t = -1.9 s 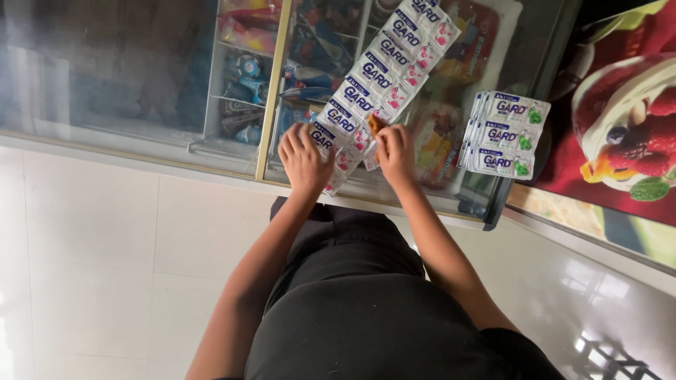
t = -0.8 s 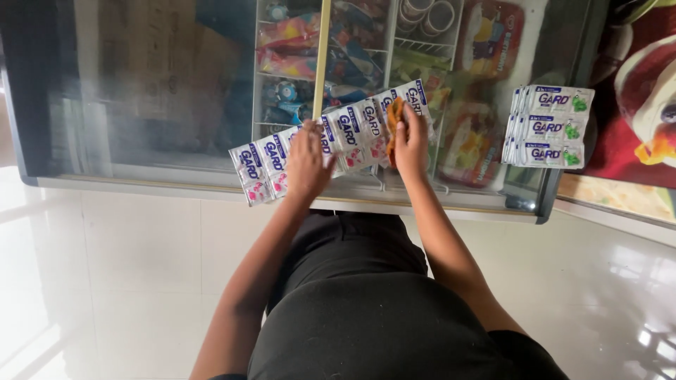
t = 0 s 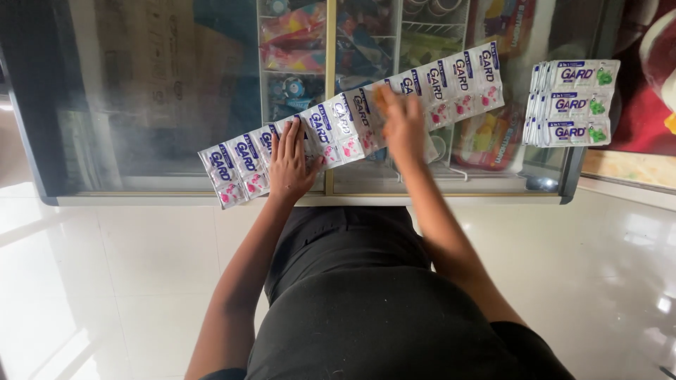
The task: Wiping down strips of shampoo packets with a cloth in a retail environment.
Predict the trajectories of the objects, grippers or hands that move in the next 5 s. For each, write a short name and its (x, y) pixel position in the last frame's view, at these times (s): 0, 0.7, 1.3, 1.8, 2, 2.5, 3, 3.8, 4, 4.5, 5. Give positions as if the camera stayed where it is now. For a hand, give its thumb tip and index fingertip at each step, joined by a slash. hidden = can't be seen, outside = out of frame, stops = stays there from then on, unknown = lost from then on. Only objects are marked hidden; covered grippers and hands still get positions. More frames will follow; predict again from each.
pink-and-white Gard shampoo sachet strip: (354, 121) (386, 108) (387, 108) (388, 107) (388, 108) (390, 106) (392, 103) (362, 127) (363, 127) (358, 132) (358, 136)
orange cloth: (380, 95) (373, 83) (332, 117) (338, 122) (385, 90) (411, 79) (405, 72) (388, 97) (443, 61) (425, 59) (454, 32)
left hand: (320, 158)/(299, 122) (341, 167)/(326, 132) (341, 168)/(324, 135) (340, 166)/(324, 136) (342, 168)/(325, 135) (345, 168)/(330, 134) (345, 162)/(332, 129) (374, 137)/(354, 107) (375, 137)/(355, 108) (371, 145)/(353, 117) (364, 153)/(351, 125)
right hand: (392, 112)/(385, 85) (381, 107)/(373, 92) (351, 133)/(338, 120) (350, 139)/(339, 127) (394, 112)/(388, 93) (419, 107)/(410, 84) (407, 97)/(398, 81) (402, 117)/(389, 105) (452, 87)/(442, 66) (434, 87)/(418, 66) (459, 72)/(444, 43)

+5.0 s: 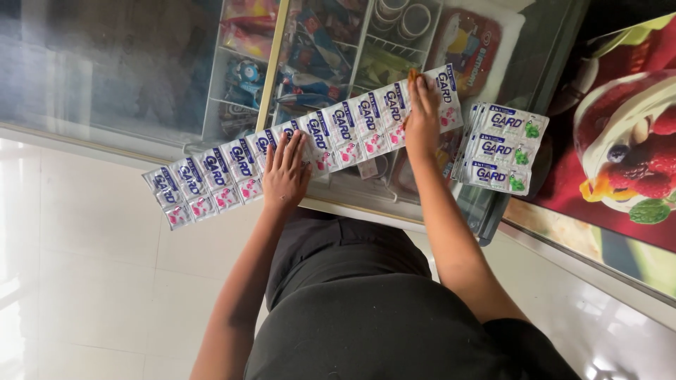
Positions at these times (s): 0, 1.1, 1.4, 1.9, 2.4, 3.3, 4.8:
pink-and-white Gard shampoo sachet strip: (306, 148) (283, 158) (283, 155) (284, 155) (280, 156) (294, 149) (351, 86)
orange cloth: (414, 76) (410, 98) (341, 138) (366, 112) (355, 154) (377, 190) (373, 132)
left hand: (309, 166)/(301, 136) (344, 165)/(335, 132) (342, 163)/(334, 132) (339, 162)/(332, 130) (340, 160)/(332, 129) (333, 163)/(329, 155) (280, 155)/(267, 135)
right hand: (412, 113)/(404, 83) (413, 132)/(413, 101) (353, 163)/(344, 148) (376, 132)/(370, 119) (368, 173)/(355, 163) (382, 164)/(380, 157) (385, 114)/(388, 102)

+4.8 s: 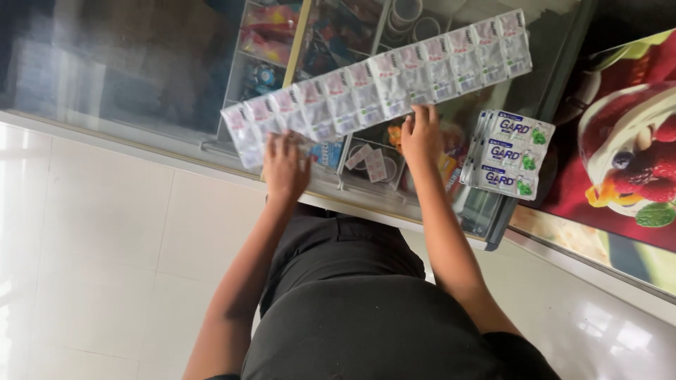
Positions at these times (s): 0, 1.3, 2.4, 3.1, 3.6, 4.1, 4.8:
pink-and-white Gard shampoo sachet strip: (377, 90) (378, 124) (406, 106) (429, 105) stops
orange cloth: (396, 135) (313, 148) (355, 115) (325, 155) (334, 165) (356, 149) (399, 123)
left hand: (307, 155)/(295, 135) (271, 187)/(286, 168) (278, 188)/(292, 172) (320, 181)/(307, 164) (323, 180)/(308, 160) (347, 190)/(341, 159) (359, 176)/(341, 124)
right hand: (409, 117)/(413, 106) (321, 171)/(317, 153) (347, 144)/(350, 121) (329, 159)/(332, 157) (341, 169)/(344, 167) (362, 171)/(355, 152) (396, 149)/(399, 128)

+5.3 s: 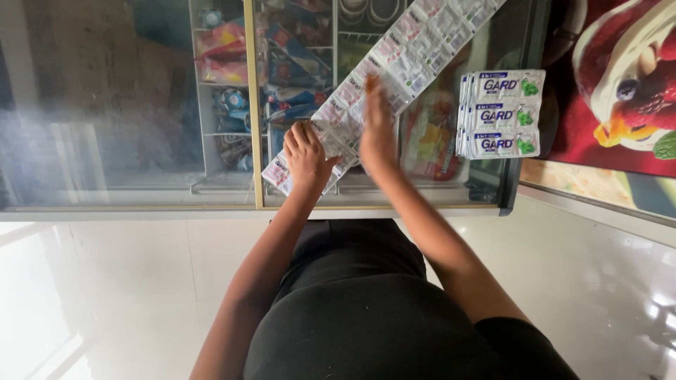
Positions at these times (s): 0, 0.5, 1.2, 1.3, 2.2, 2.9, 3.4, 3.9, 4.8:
pink-and-white Gard shampoo sachet strip: (391, 74) (391, 82) (380, 100) (380, 99) (387, 111) (382, 110) (368, 125) (360, 128) (353, 137)
orange cloth: (372, 82) (374, 88) (313, 128) (325, 120) (382, 84) (345, 110) (341, 133) (369, 122) (378, 100)
left hand: (341, 160)/(307, 122) (318, 136)/(308, 130) (310, 146)/(290, 131) (327, 160)/(314, 143) (330, 174)/(335, 149) (323, 175)/(332, 150) (348, 164)/(346, 143) (346, 171)/(351, 143) (351, 168)/(346, 158)
right hand: (373, 117)/(370, 91) (381, 120)/(385, 88) (327, 158)/(317, 140) (337, 151)/(329, 131) (382, 105)/(376, 87) (360, 132)/(347, 110) (352, 150)/(349, 143) (377, 139)/(375, 132) (374, 112)/(382, 111)

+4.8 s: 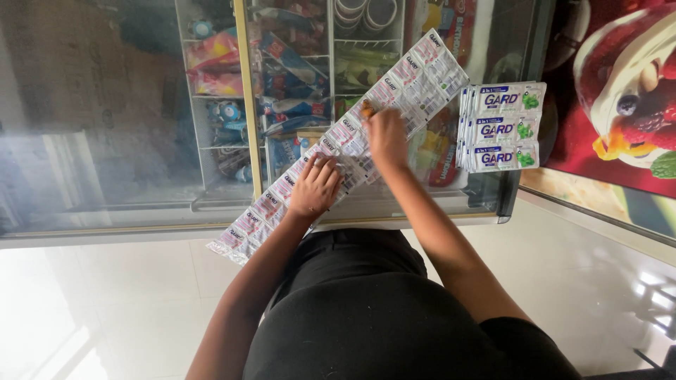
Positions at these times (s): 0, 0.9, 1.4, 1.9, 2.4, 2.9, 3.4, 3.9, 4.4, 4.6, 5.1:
pink-and-white Gard shampoo sachet strip: (343, 148) (336, 153) (320, 165) (319, 166) (319, 166) (316, 161) (340, 153) (354, 129) (337, 133) (333, 138) (328, 136)
orange cloth: (368, 110) (399, 80) (394, 88) (398, 70) (407, 108) (383, 143) (422, 176) (387, 191) stops
left hand: (342, 179)/(336, 170) (326, 182)/(320, 171) (349, 174)/(338, 146) (349, 173)/(337, 146) (349, 171)/(337, 145) (347, 166)/(333, 139) (358, 119)/(369, 106) (222, 196)/(232, 182) (232, 207)/(247, 197) (229, 191)/(245, 170) (255, 185)/(256, 174)
right hand: (364, 122)/(372, 121) (399, 92)/(405, 93) (388, 107)/(391, 97) (391, 84)/(395, 81) (407, 116)/(412, 116) (382, 148)/(386, 145) (401, 171)/(419, 153) (344, 168)/(342, 153) (306, 217)/(306, 195) (306, 215)/(303, 205) (308, 214)/(311, 209)

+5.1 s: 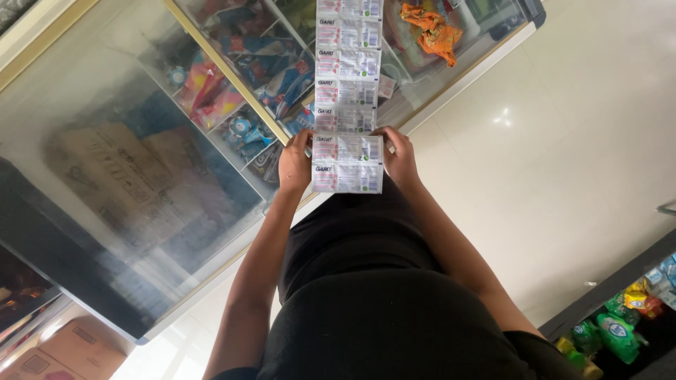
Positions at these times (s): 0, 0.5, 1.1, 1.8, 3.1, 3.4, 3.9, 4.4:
pink-and-white Gard shampoo sachet strip: (348, 58) (341, 66) (344, 70) (346, 80) (337, 91) (338, 98) (377, 78) outside
left hand: (319, 147)/(313, 137) (323, 147)/(300, 130) (324, 106)/(311, 96) (317, 136)/(308, 120) (323, 107)/(293, 84) (320, 106)/(300, 95) (367, 67)/(367, 62) outside
right hand: (378, 141)/(377, 135) (366, 141)/(378, 130) (368, 111)/(374, 102) (381, 124)/(387, 124) (359, 112)/(370, 96) (361, 117)/(366, 114) (377, 91)/(382, 75) outside

